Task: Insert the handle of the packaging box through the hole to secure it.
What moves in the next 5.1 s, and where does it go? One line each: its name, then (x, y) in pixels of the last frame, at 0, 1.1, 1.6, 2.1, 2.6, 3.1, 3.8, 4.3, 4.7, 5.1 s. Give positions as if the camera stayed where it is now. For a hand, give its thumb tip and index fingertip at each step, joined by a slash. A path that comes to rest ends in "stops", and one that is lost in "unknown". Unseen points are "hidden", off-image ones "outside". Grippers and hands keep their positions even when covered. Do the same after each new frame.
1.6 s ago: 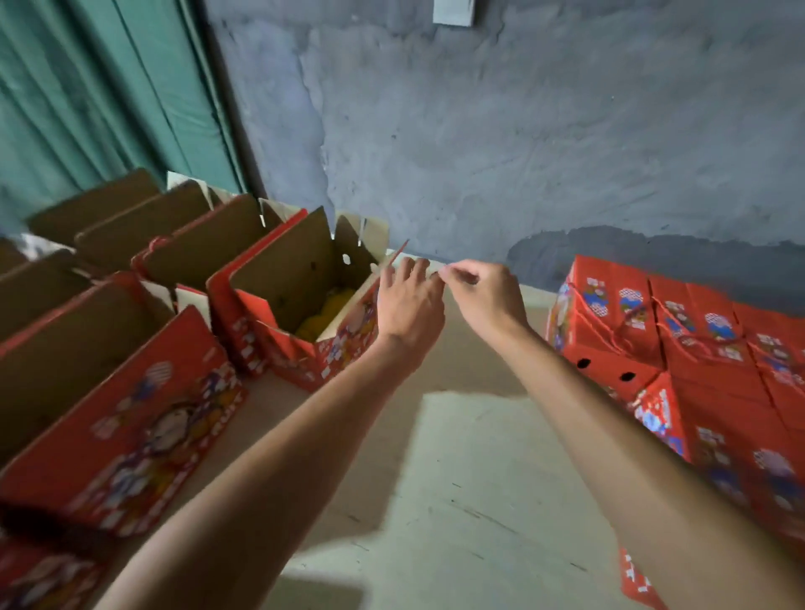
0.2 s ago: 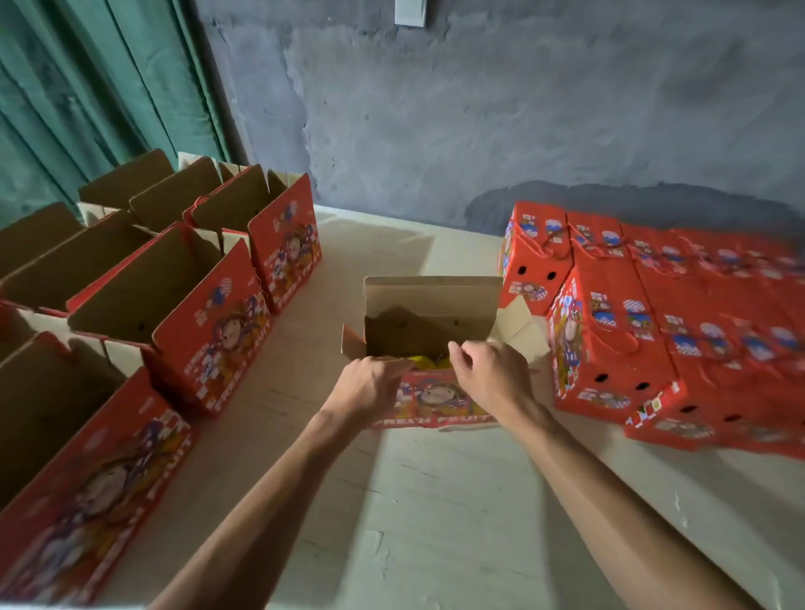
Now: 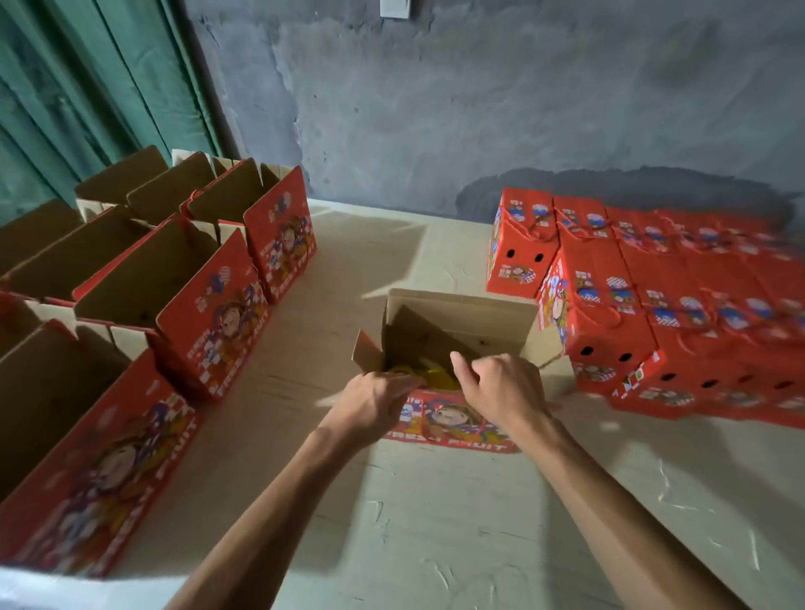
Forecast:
red cardboard fruit gift box: (453, 375) (485, 425) (482, 427) (487, 431) (486, 432) (482, 444) stops
left hand: (419, 393)/(424, 379) (357, 362)/(382, 365) (423, 395)/(430, 388) (436, 384)/(428, 391) (434, 371)/(401, 329) (438, 360)/(428, 364) (445, 399)/(441, 368) (429, 398)/(446, 377) (410, 398)/(428, 379) (418, 395)/(418, 389)
right hand: (456, 354)/(489, 391) (686, 457)/(662, 438) (562, 413)/(554, 400) (541, 414)/(542, 410) (551, 402)/(581, 372) (532, 386)/(550, 394) (517, 411)/(557, 386) (548, 427)/(564, 400) (552, 427)/(563, 406) (547, 426)/(559, 412)

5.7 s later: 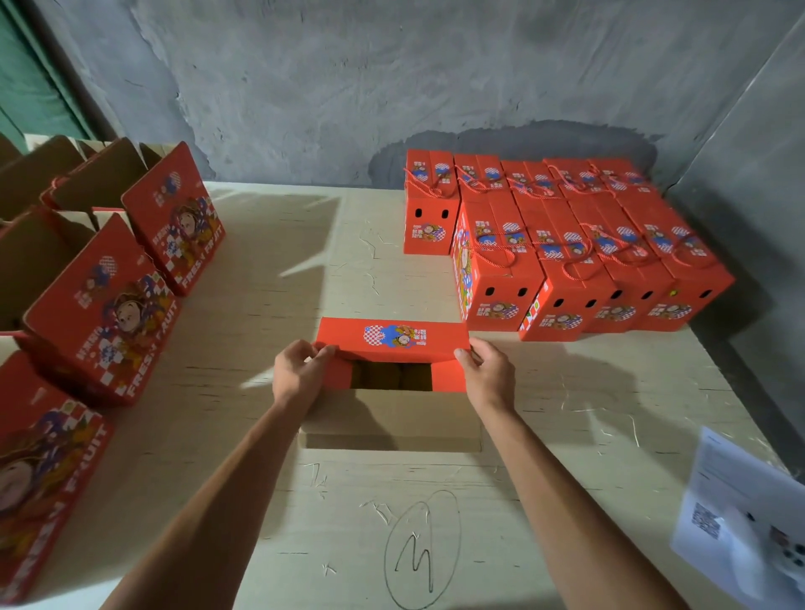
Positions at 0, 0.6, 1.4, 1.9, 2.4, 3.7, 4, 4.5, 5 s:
red cardboard fruit gift box: (391, 381) (396, 388) (399, 385) (396, 410) (399, 416) (405, 398) stops
left hand: (333, 347)/(317, 365) (336, 358)/(311, 343) (372, 355)/(335, 349) (370, 400)/(343, 434) (423, 411)/(428, 420) (375, 383)/(374, 362) (375, 383)/(368, 356) (423, 395)/(427, 374) (433, 391)/(430, 400)
right hand: (461, 350)/(468, 339) (461, 340)/(465, 356) (477, 366)/(478, 365) (428, 352)/(416, 347) (392, 350)/(368, 338) (437, 375)/(490, 358) (438, 372)/(474, 370) stops

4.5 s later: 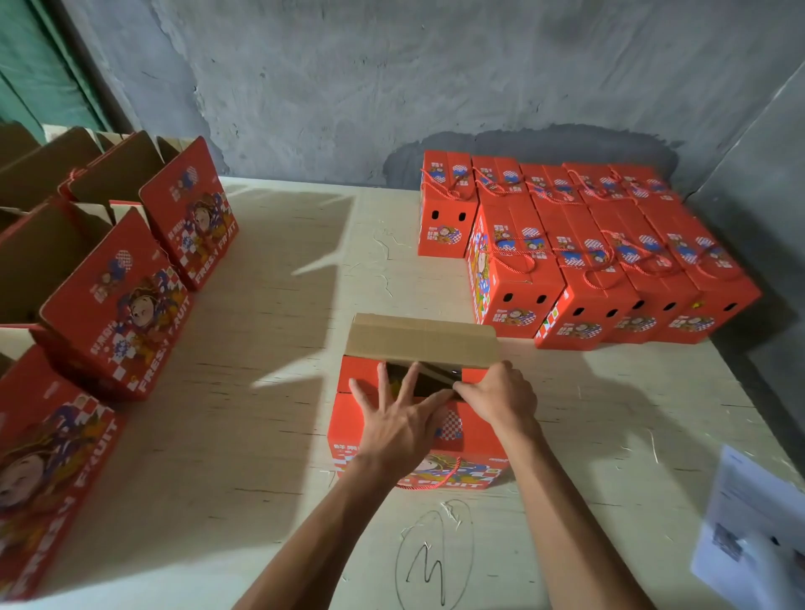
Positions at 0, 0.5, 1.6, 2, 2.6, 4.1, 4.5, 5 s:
left hand: (442, 404)/(445, 382) (452, 400)/(448, 408) (457, 404)/(444, 397) (360, 370)/(329, 338) (380, 378)/(367, 367) (404, 400)/(377, 368) (400, 398)/(384, 378) (328, 404)/(371, 373)
right hand: (455, 382)/(492, 379) (458, 377)/(489, 382) (485, 367)/(510, 357) (494, 379)/(504, 355) (471, 392)/(491, 370) (468, 406)/(490, 383) (458, 405)/(491, 390) (492, 410)/(496, 385)

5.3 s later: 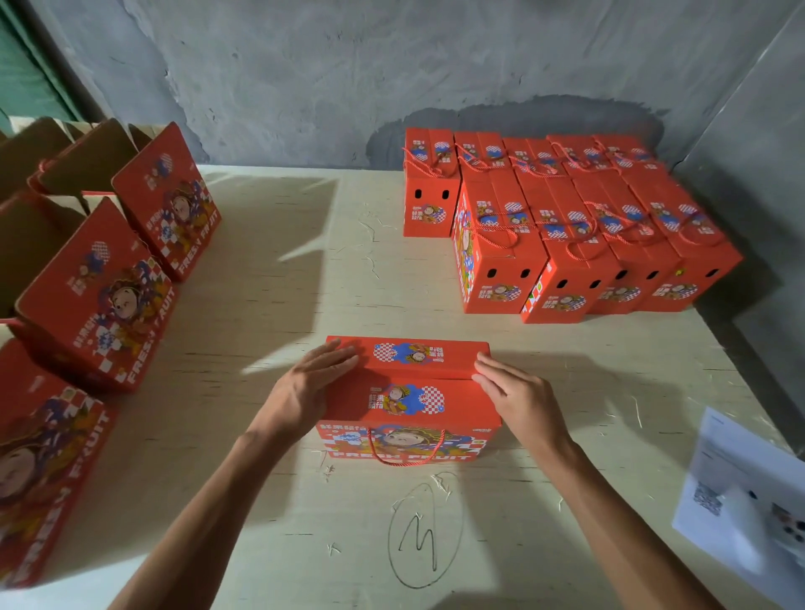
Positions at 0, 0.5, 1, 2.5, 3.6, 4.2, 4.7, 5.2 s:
red cardboard fruit gift box: (406, 396) (405, 397) (405, 398) (417, 396) (413, 409) (377, 291) (411, 273) (431, 249)
left hand: (309, 383)/(354, 354) (335, 382)/(355, 365) (350, 367)/(333, 357) (370, 374)/(370, 400) (370, 330)/(367, 336) (413, 339)/(346, 286) (418, 312)/(369, 236) (431, 268)/(402, 217)
right hand: (481, 383)/(482, 362) (479, 381)/(482, 368) (482, 373)/(481, 365) (464, 375)/(459, 396) (364, 312)/(384, 344) (368, 194)/(360, 188) (390, 162)/(397, 168) (424, 152)/(433, 147)

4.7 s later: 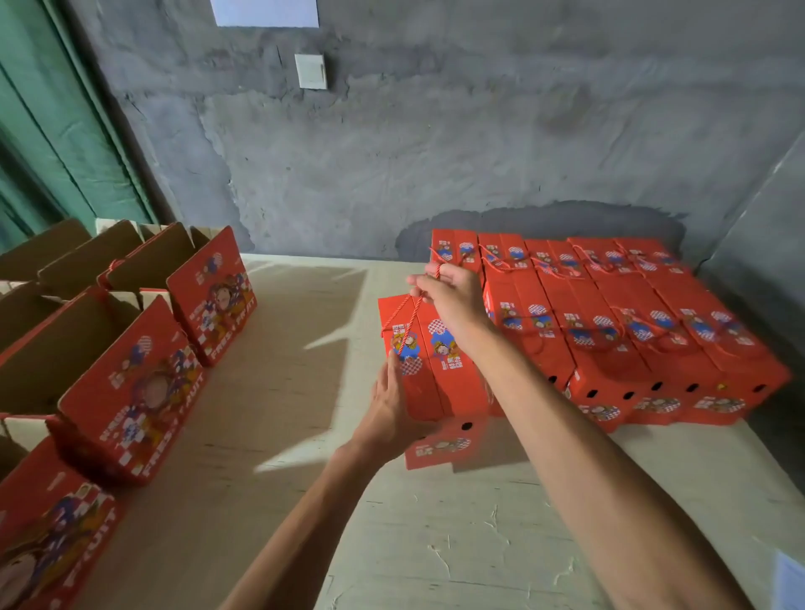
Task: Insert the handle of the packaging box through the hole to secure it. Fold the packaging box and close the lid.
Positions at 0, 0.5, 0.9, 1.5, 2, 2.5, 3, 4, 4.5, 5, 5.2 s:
red cardboard fruit gift box: (434, 371) (456, 342) (463, 341) stops
red cardboard fruit gift box: (44, 518) (44, 518) (44, 518) (44, 518) (44, 518) (44, 518) (44, 518) (36, 565) (46, 568) (123, 549) (193, 529)
left hand: (440, 430)/(394, 347) (454, 374)/(427, 321) (458, 365)/(443, 314) (457, 353)/(438, 320) (404, 342)/(402, 336) (258, 411)/(263, 406) (165, 454)/(171, 446) outside outside (2, 466)/(35, 441) (113, 451)/(146, 427)
right hand: (417, 284)/(423, 288) (449, 267)/(458, 261) (466, 265)/(471, 260) (461, 284)/(471, 296) (411, 332)/(421, 323) (276, 409)/(292, 392) (182, 433)/(202, 417) outside/(37, 437) (84, 443)/(69, 467) (164, 482)/(160, 488) (241, 468)/(237, 496)

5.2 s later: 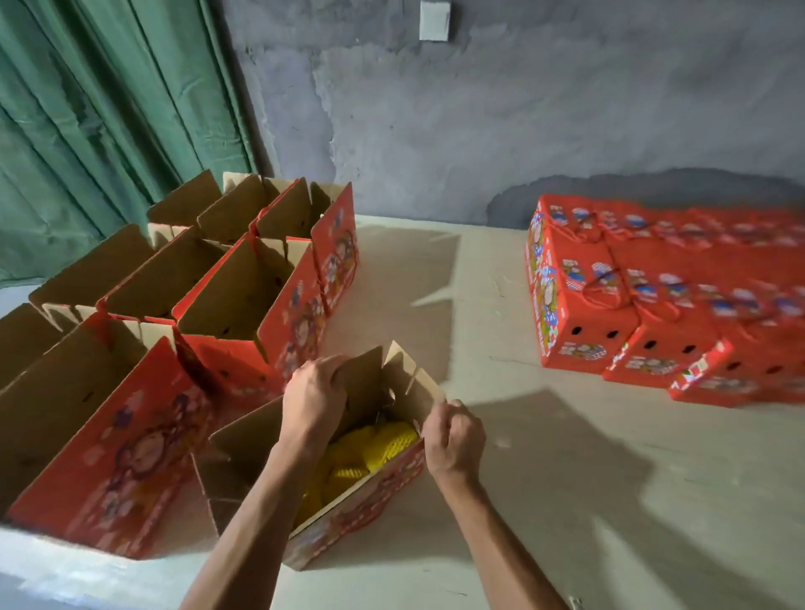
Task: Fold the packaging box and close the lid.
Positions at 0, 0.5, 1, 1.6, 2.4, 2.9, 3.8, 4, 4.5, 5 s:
red cardboard fruit gift box: (333, 455) (493, 460) (529, 464) (532, 468) (530, 477) (525, 475) stops
left hand: (330, 373)/(351, 356) (526, 385)/(547, 381) (532, 393)/(536, 368) (458, 406)/(457, 393) (487, 427)/(481, 395) (481, 426)/(479, 404) (479, 422)/(476, 406) (479, 423)/(476, 407) (481, 422)/(478, 407) (469, 427)/(472, 405)
right hand: (444, 398)/(429, 424) (635, 462)/(610, 489) (751, 502)/(705, 537) (646, 446)/(638, 426) (657, 425)/(637, 409) (579, 444)/(596, 436) (612, 439)/(612, 437) unknown

